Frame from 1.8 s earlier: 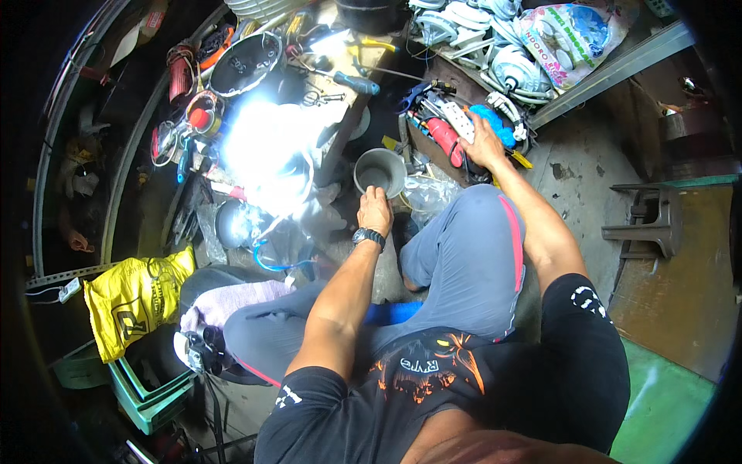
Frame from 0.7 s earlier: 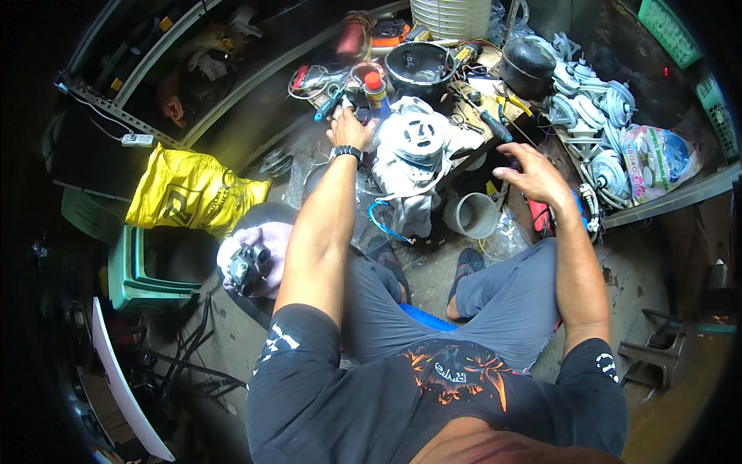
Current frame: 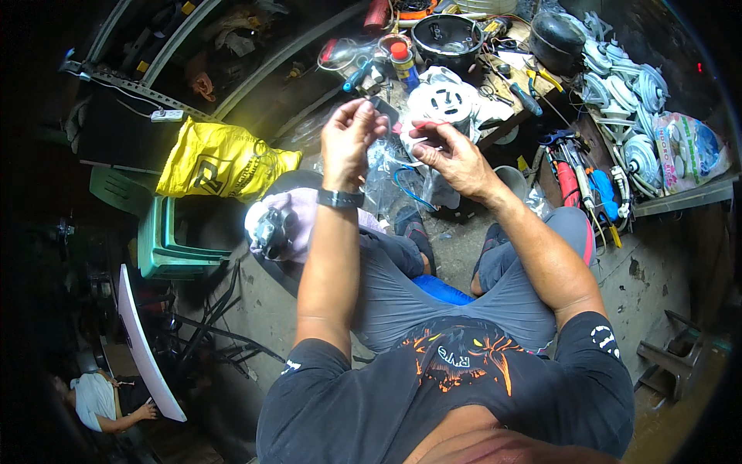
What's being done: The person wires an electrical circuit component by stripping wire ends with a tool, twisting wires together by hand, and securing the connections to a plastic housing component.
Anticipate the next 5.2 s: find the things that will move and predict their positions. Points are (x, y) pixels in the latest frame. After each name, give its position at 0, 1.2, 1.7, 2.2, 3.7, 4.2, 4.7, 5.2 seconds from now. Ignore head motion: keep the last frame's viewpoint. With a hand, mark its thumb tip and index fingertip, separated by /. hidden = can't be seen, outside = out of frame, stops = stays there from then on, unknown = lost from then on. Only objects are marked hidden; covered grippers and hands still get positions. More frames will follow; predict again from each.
yellow and blue pliers: (539, 77) (539, 77) (539, 77) (539, 77) (533, 73) (545, 66) (509, 152) (498, 161)
black capacitor with red wires: (384, 118) (469, 168) (466, 157) (473, 186) (482, 157) (477, 154) (480, 158) (472, 153)
left hand: (366, 104)/(367, 103) (471, 161)/(475, 165) (464, 151)/(471, 155) (474, 145)/(488, 154) (485, 158)/(483, 160) (466, 125)/(470, 127) (470, 128)/(479, 131) (466, 136)/(472, 135)
right hand: (416, 153)/(415, 126) (486, 135)/(484, 139) (580, 144)/(583, 148) (547, 154)/(549, 150) (546, 82)/(551, 76) (554, 75)/(545, 68) (503, 170)/(491, 152) (499, 186)/(486, 161)

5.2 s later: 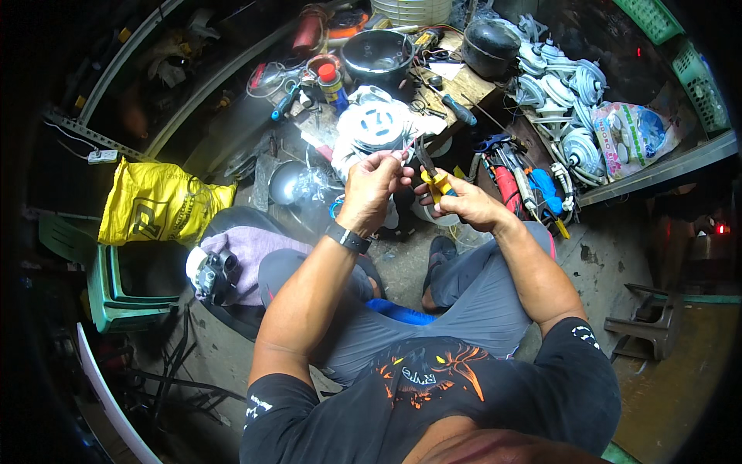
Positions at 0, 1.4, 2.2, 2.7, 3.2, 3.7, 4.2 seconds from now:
yellow and blue pliers: (434, 179) (432, 182) (450, 175) (474, 152) (438, 173) (433, 180) (439, 182)
black capacitor with red wires: (406, 174) (414, 189) (420, 198) (416, 183) (410, 184) (408, 201) (416, 188)
left hand: (398, 157)/(404, 155) (416, 169)/(419, 177) (438, 180)/(411, 181) (411, 158)/(418, 169) (408, 161)/(423, 171) (412, 166)/(422, 178) (428, 173)/(410, 181)
right hand: (437, 204)/(421, 178) (424, 202)/(418, 174) (434, 186)/(432, 176) (463, 167)/(460, 158) (441, 196)/(424, 167) (435, 202)/(426, 168) (441, 194)/(443, 171)

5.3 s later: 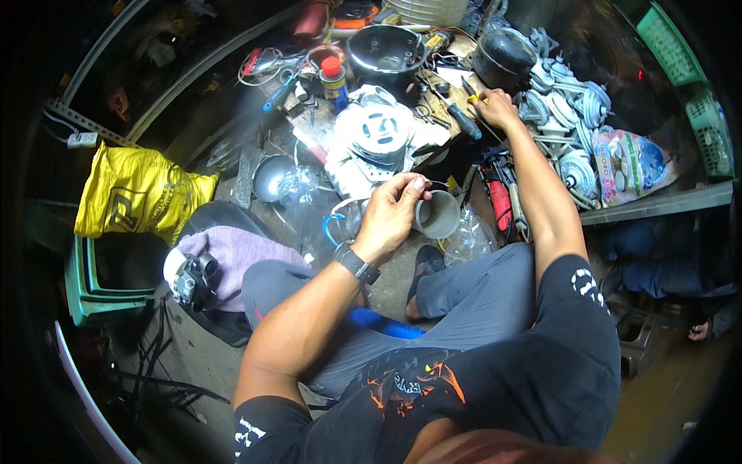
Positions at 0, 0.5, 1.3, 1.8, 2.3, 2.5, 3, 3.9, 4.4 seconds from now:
black capacitor with red wires: (424, 190) (434, 201) (331, 307) (405, 213) (417, 200) (418, 199) (409, 181) (430, 181) (431, 182)
blue and green motor wire bundle: (330, 224) (330, 224) (330, 224) (418, 191) (426, 165) (428, 165) (423, 166) (427, 159) (426, 157)
left hand: (425, 181)/(430, 185) (436, 188)/(438, 194) (321, 275)/(326, 276) (413, 199)/(412, 190) (415, 161)/(418, 164) (423, 163)/(420, 164) (410, 154)/(401, 151) (444, 171)/(442, 164) (444, 168)/(444, 158)
right hand: (476, 103)/(485, 98) (463, 198)/(466, 186) (367, 270)/(360, 238) (434, 192)/(434, 180) (452, 168)/(453, 146) (448, 171)/(447, 164) (452, 189)/(457, 183) (456, 171)/(456, 166) (454, 170)/(453, 164)

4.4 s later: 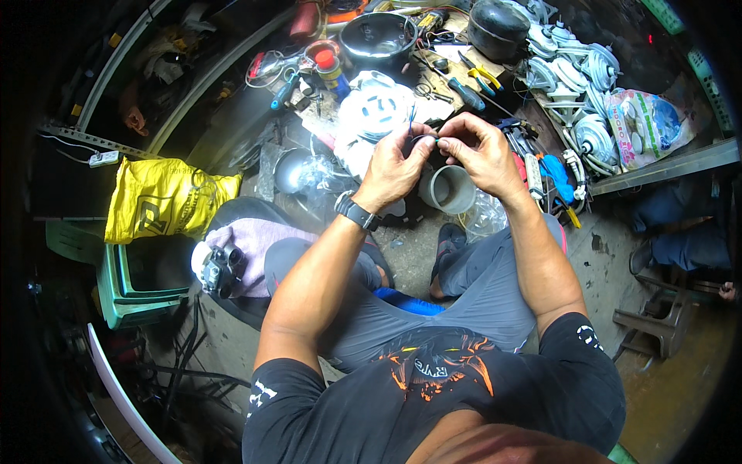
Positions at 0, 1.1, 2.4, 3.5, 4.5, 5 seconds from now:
black capacitor with red wires: (423, 157) (420, 164) (407, 168) stops
left hand: (433, 141)/(433, 132) (428, 144)/(430, 139) (410, 147)/(409, 141) (410, 150)/(410, 147) (406, 155)/(415, 137) (403, 142)/(415, 140)
right hand: (442, 141)/(442, 136) (445, 144)/(444, 134) (435, 159)/(434, 127) (434, 165)/(434, 135) (442, 153)/(441, 158) (428, 150)/(432, 132)

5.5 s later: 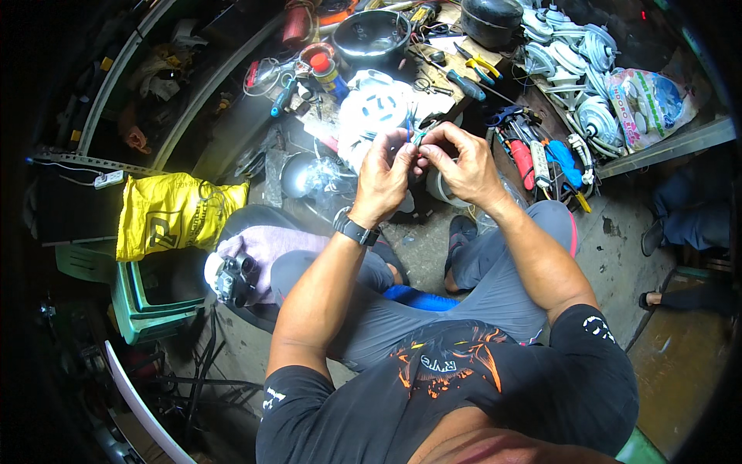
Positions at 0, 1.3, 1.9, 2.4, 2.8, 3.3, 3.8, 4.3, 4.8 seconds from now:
black capacitor with red wires: (415, 176) (411, 161) (374, 167) (364, 160) (427, 188) (431, 168) stops
blue and green motor wire bundle: (414, 135) (409, 139) (380, 137) (368, 134) (415, 154) (412, 156) (417, 155) (423, 155) (415, 156)
left hand: (410, 142)/(414, 137) (412, 151)/(410, 139) (372, 137)/(378, 125) (369, 131)/(375, 126) (427, 159)/(428, 161) (427, 155)/(426, 157) (432, 152)/(432, 154) (432, 157)/(433, 154) (428, 158)/(427, 160)
right hand: (427, 149)/(427, 145) (425, 129)/(422, 125) (413, 215)/(412, 209) (427, 213)/(431, 207) (443, 174)/(446, 169) (440, 157)/(442, 148) (444, 153)/(446, 146) stops

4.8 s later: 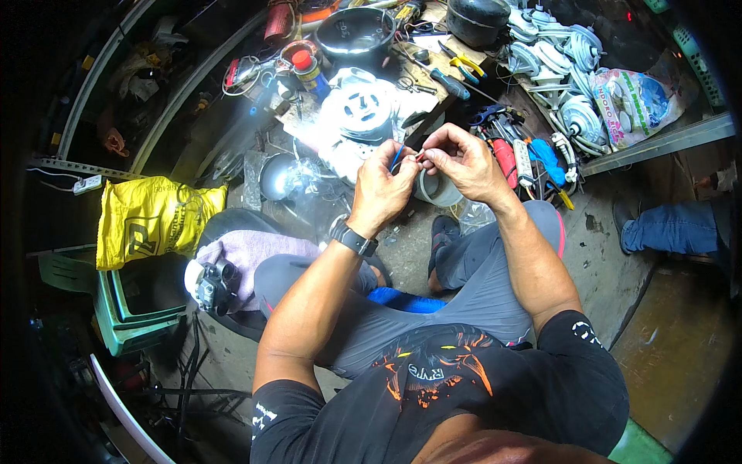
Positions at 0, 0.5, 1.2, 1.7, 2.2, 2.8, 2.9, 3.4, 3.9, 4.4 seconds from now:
blue and green motor wire bundle: (400, 155) (412, 153) (406, 153) (407, 162) (407, 158) (407, 158) (403, 156) (409, 156) (411, 160) (412, 142)
right hand: (431, 152)/(428, 149) (437, 152)/(426, 141) (435, 161)/(432, 150) (433, 159)/(437, 168) (436, 158)/(434, 162) (437, 164)/(431, 158) (439, 166)/(434, 143) (443, 162)/(435, 150) (434, 160)/(429, 143) (423, 152)/(429, 153)

